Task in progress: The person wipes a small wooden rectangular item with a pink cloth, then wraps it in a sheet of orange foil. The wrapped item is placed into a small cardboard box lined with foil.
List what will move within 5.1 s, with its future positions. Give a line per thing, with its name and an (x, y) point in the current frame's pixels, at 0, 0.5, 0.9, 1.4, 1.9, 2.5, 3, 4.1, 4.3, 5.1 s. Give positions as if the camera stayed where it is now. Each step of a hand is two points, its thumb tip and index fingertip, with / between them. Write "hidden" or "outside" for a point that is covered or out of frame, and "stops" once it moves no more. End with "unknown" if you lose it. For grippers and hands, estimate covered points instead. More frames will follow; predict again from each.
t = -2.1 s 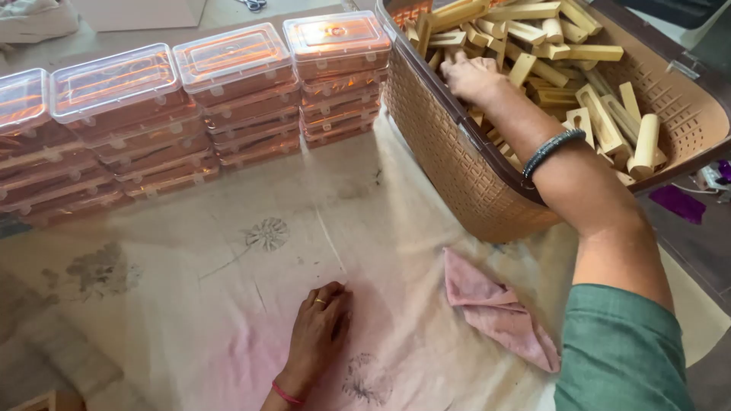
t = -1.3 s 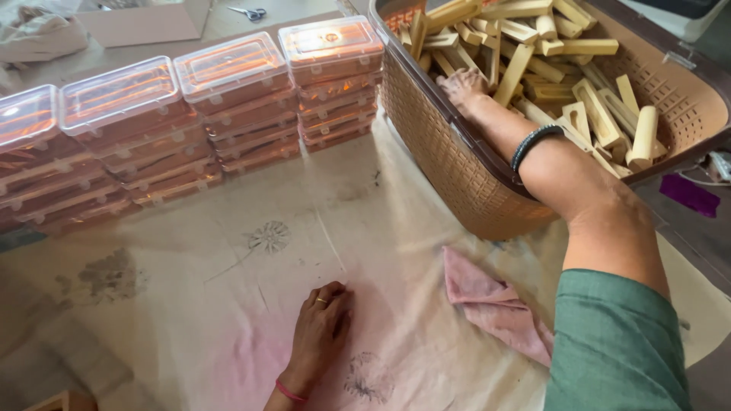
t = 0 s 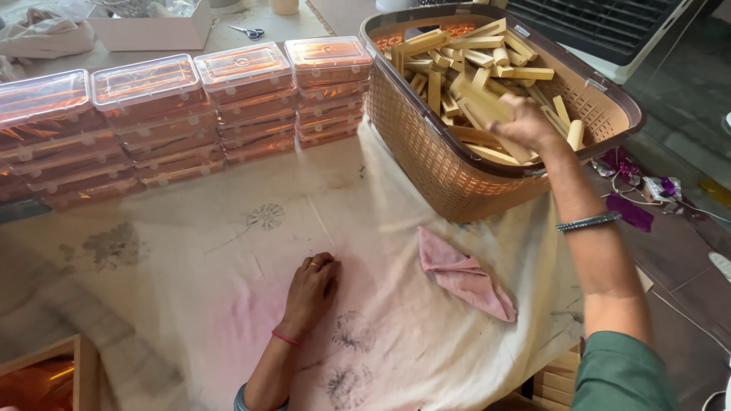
pink cloth: (464, 275) (464, 275) (464, 275) (464, 275) (464, 275) (464, 275) (464, 275) (294, 252) (295, 281) (291, 273)
slotted wooden block: (485, 120) (404, 183) (305, 275) (311, 270) (312, 275) (315, 270) (305, 263) (293, 258) (296, 255) (287, 250)
slotted wooden block: hidden hidden hidden hidden hidden (481, 84) (306, 241) (269, 250) stops
slotted wooden block: (489, 106) (418, 135) (302, 235) (490, 70) hidden hidden hidden hidden hidden hidden
left hand: (334, 279)/(338, 266) (327, 255)/(327, 236) (299, 252)/(312, 247) (301, 253)/(319, 257) (303, 258)/(320, 261) (300, 255)/(321, 259) (286, 253)/(309, 253) (286, 242)/(299, 225) (291, 245)/(297, 231) (269, 243)/(296, 241)
right hand: (489, 130)/(492, 115) (413, 169)/(415, 147) (302, 262)/(303, 247) (492, 83)/(509, 69) (467, 160)/(460, 165) (539, 62)/(542, 68) (359, 243)/(352, 222) (302, 262)/(294, 241) (307, 294)/(300, 280) (303, 292)/(297, 280)

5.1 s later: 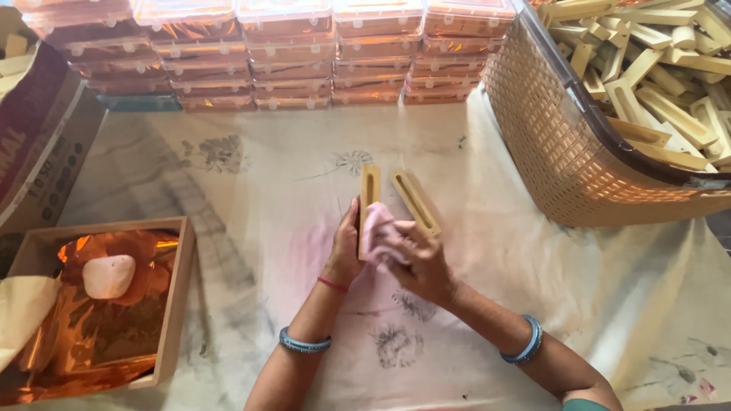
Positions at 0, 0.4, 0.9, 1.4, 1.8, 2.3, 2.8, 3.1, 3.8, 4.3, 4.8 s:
pink cloth: (383, 234) (410, 211) (403, 226) (401, 229) (419, 203) (380, 229) (378, 225) (383, 244) (409, 229) (396, 235) (374, 272)
slotted wooden block: (369, 211) (397, 237) (393, 224) (382, 216) (400, 231) (389, 208) (389, 219) (361, 212) (383, 242) (374, 252) (344, 208)
left hand: (354, 200)/(381, 206) (387, 222)/(408, 208) (381, 224)/(398, 195) (368, 208)/(386, 203) (382, 219)/(407, 237) (356, 216)/(387, 207) (371, 214)/(389, 233) (361, 211)/(366, 199) (381, 215)/(398, 206) (377, 212)/(395, 209) (335, 193)/(348, 198)
right hand: (381, 256)/(378, 243) (403, 213)/(407, 188) (401, 218)/(397, 208) (399, 235)/(390, 228) (414, 206)/(412, 177) (382, 239)/(375, 219) (396, 234)/(388, 215) (385, 250)/(380, 230) (413, 215)/(414, 200) (393, 233)/(387, 221) (378, 269)/(370, 265)

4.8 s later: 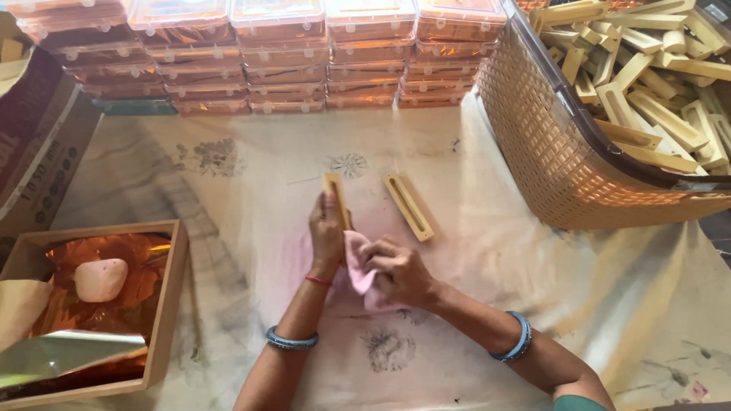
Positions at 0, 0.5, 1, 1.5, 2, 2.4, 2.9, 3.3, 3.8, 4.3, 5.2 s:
pink cloth: (364, 271) (414, 232) (398, 229) (389, 224) (406, 243) (418, 241) (385, 225) (410, 220) (401, 220) (408, 234) (375, 225)
slotted wooden block: (338, 208) (315, 216) (312, 226) stops
slotted wooden block: (408, 207) (401, 195) (357, 222) (386, 217) (383, 213) (385, 210) (396, 208) (389, 218) (394, 214) (377, 217) (383, 214)
left hand: (329, 193)/(342, 198) (317, 195)/(306, 181) (346, 204)/(355, 201) (368, 214)/(380, 207) (369, 215)/(377, 208) (365, 214)/(372, 205) (380, 238)/(380, 210) (389, 236)/(382, 211) (384, 239)/(385, 209) (358, 210)/(372, 214) (341, 207)/(369, 206)
right hand: (372, 268)/(364, 265) (408, 214)/(410, 190) (399, 236)/(386, 219) (387, 245)/(378, 218) (398, 232)/(399, 213) (427, 205)/(415, 192) (390, 238)/(373, 217) (402, 228)/(401, 209) (391, 236)/(392, 223) (409, 215)/(406, 189) (379, 255)/(365, 223)

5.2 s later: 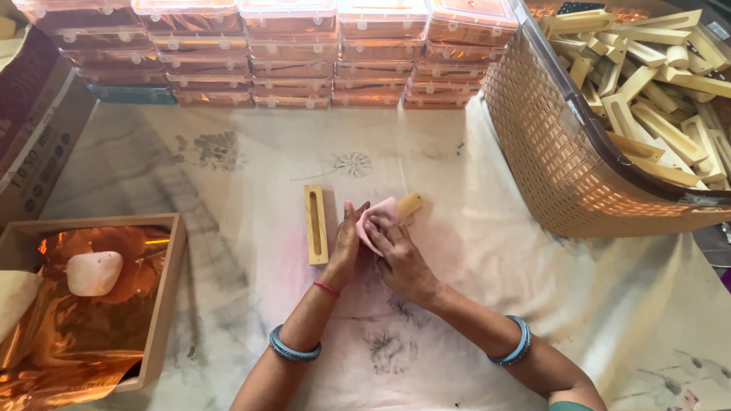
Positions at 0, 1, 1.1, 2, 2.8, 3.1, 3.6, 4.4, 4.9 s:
pink cloth: (378, 224) (398, 233) (400, 236) (360, 241) (393, 221) (356, 239) (387, 230) (339, 215) (380, 158)
slotted wooden block: (394, 213) (384, 220) (385, 217) (365, 204) (389, 227) (364, 201) (343, 202) (351, 192) (373, 213)
left hand: (344, 204)/(371, 204) (385, 228)/(385, 210) (381, 222)/(384, 208) (340, 200)/(359, 187) (373, 215)/(397, 215) (327, 203)/(379, 208) (334, 197)/(356, 201) (316, 194)/(342, 178) (362, 196)/(384, 216)
right hand: (380, 253)/(368, 221) (405, 224)/(404, 188) (406, 226)/(407, 189) (358, 278)/(356, 224) (399, 216)/(395, 183) (360, 263)/(357, 215) (395, 234)/(385, 212) (354, 234)/(347, 199) (376, 169)/(378, 149)

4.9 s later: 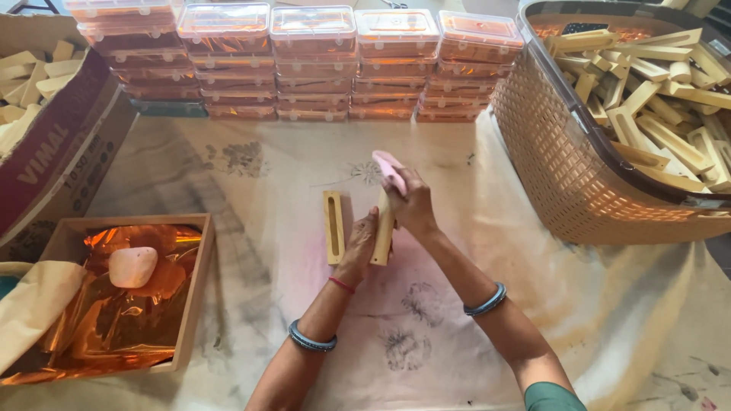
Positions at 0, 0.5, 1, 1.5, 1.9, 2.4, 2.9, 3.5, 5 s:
pink cloth: (391, 172) (410, 173) (389, 249) (390, 247) (368, 248) (375, 221) (378, 262) (373, 251) (469, 203)
slotted wooden block: (384, 224) (383, 209) (383, 223) (381, 218) (371, 214) (370, 217) (373, 217) (369, 214) (422, 220)
left hand: (373, 207)/(394, 227) (384, 215)/(395, 214) (380, 215)/(391, 225) (377, 214)/(388, 218) (347, 204)/(375, 212) (351, 203)/(369, 195) (346, 204)/(377, 198) (353, 201)/(364, 187) (415, 215)/(411, 200)
right hand: (387, 182)/(389, 164) (404, 175)/(403, 166) (404, 256)/(387, 235) (393, 258)/(381, 238) (382, 259)/(365, 229) (383, 240)/(373, 210) (390, 273)/(374, 244) (378, 263)/(372, 232) (482, 182)/(479, 184)

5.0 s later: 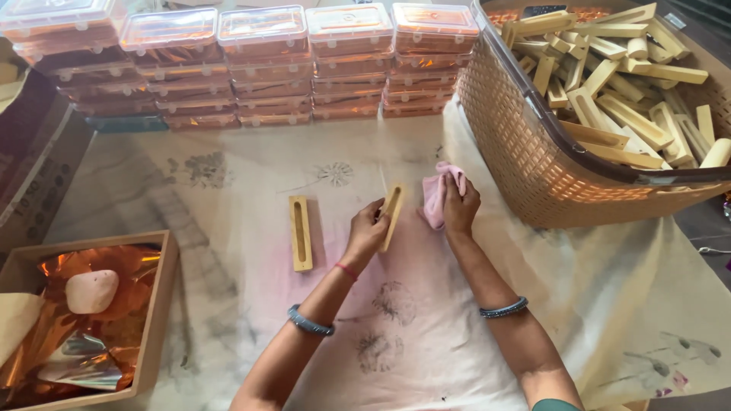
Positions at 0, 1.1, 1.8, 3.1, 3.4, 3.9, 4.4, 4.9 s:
pink cloth: (440, 195) (352, 243) (336, 267) (328, 269) (329, 220) (315, 270) (321, 275) (345, 209)
slotted wooden block: (300, 233) (330, 247) (354, 237) (294, 232) (301, 252) (305, 245) (327, 228) (338, 230)
left hand: (386, 213)/(382, 197) (323, 255)/(329, 242) (323, 259)/(328, 243) (290, 229)/(295, 208) (284, 226)/(309, 221) (297, 225)/(301, 207) (301, 211)/(328, 202) (326, 209)/(350, 218)
right hand: (449, 174)/(448, 176) (356, 260)/(339, 231) (352, 264)/(327, 257) (327, 283)/(320, 249) (323, 240)/(319, 209) (322, 278)/(306, 258) (334, 292)/(311, 258) (335, 188)/(341, 155)

